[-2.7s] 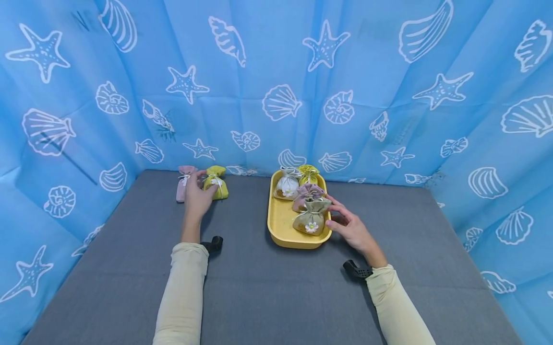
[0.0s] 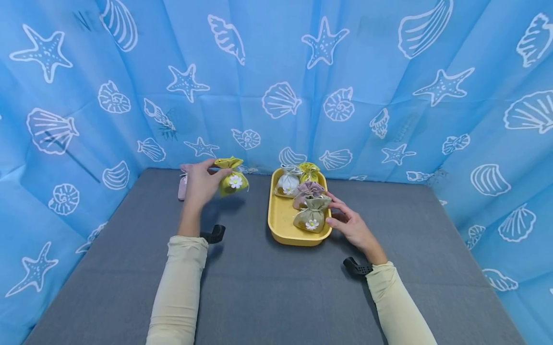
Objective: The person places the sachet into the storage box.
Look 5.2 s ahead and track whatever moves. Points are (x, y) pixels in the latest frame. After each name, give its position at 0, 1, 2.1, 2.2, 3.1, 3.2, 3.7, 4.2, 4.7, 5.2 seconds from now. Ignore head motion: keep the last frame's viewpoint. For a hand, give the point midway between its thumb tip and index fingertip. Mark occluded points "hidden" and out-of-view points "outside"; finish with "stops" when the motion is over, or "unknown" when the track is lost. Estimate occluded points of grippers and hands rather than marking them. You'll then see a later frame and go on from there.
yellow-green sachet with white flower: (232, 178) (272, 167) (290, 190) (290, 192) (289, 198) stops
left hand: (234, 165) (277, 155) (297, 179) (297, 180) (295, 186) (295, 186) (284, 177) (246, 163) (205, 158) (192, 164)

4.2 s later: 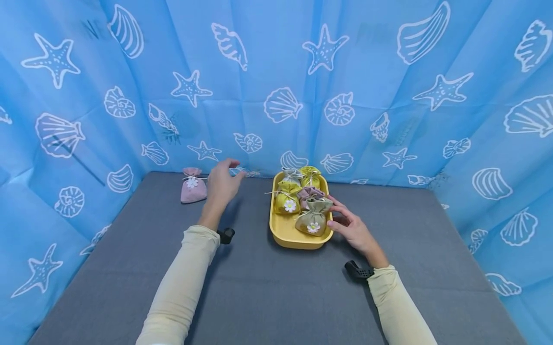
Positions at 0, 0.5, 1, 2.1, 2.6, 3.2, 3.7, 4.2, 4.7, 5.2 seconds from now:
pink sachet with white flower: (194, 187) (194, 187) (194, 187) (196, 192) (202, 190) (218, 184) (238, 182) (271, 190) (291, 204) (292, 210)
left hand: (248, 166) (208, 161) (195, 167) (198, 177) (205, 175) (225, 171) (247, 167) (279, 175) (301, 192) (303, 199)

